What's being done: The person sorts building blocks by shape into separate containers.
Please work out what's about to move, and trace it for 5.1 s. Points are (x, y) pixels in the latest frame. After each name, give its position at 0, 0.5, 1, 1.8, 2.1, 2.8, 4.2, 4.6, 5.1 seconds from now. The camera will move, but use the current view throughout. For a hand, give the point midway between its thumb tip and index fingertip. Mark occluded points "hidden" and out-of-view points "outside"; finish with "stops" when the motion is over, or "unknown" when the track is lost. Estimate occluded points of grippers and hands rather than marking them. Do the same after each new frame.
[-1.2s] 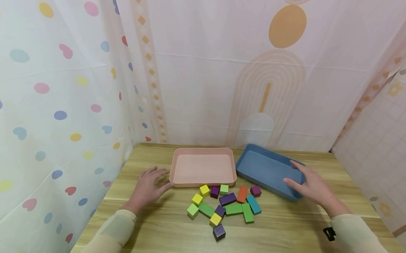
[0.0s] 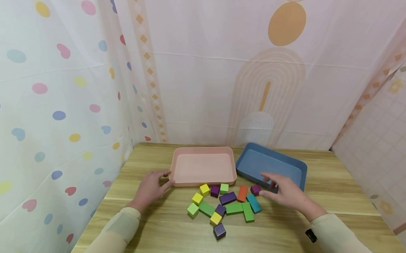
magenta-purple cube: (256, 190) (256, 190) (258, 193) (259, 190) (255, 184) (240, 171) (226, 174) stops
right hand: (249, 182) (244, 186) (245, 188) (246, 184) (241, 178) (229, 166) (213, 169) (213, 170) (218, 169)

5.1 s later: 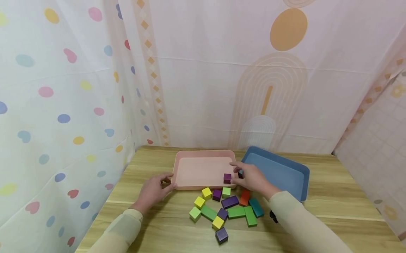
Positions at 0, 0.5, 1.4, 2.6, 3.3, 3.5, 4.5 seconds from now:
dark purple cube: (223, 214) (223, 214) (223, 214) (224, 218) (229, 193) (230, 176) (228, 165)
right hand: (220, 172) (223, 185) (209, 209) (209, 212) (215, 187) (218, 170) (217, 159)

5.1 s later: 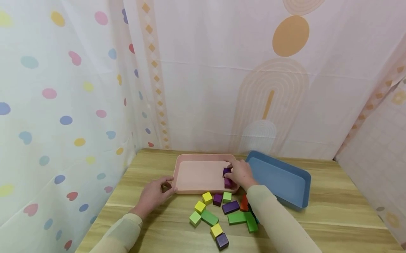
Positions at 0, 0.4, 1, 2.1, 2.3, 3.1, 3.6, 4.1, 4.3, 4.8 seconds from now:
dark purple cube: (222, 242) (222, 242) (222, 242) (222, 242) (221, 242) (224, 233) (225, 228) (226, 222) (227, 220) (227, 213)
right hand: (215, 166) (216, 165) (217, 181) (207, 236) (207, 236) (210, 227) (211, 221) (212, 215) (213, 213) (214, 206)

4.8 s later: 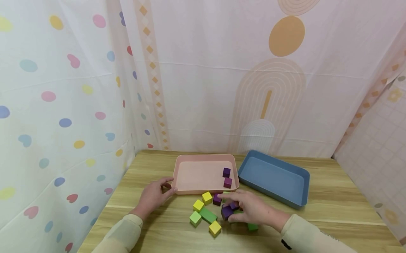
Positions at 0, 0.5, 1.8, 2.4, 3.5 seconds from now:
dark purple cube: (227, 212) (224, 202) (218, 179) stops
right hand: (214, 206) (211, 197) (206, 174) stops

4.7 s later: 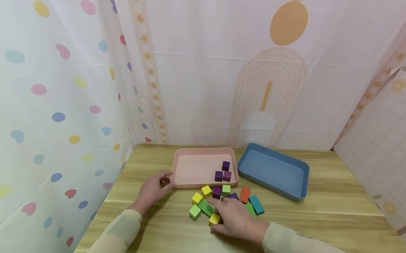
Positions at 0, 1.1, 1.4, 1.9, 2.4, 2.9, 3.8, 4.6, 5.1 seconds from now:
yellow cube: (214, 219) (217, 188) (214, 171) (210, 172) stops
right hand: (199, 213) (204, 182) (203, 166) (198, 167) (198, 169) (195, 182) (192, 185) stops

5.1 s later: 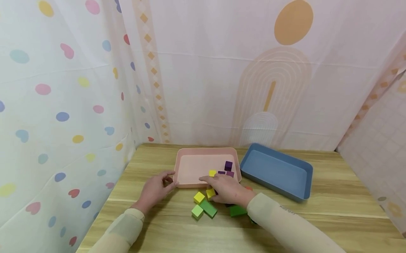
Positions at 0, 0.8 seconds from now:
yellow cube: (211, 193) (204, 173)
right hand: (195, 187) (190, 167)

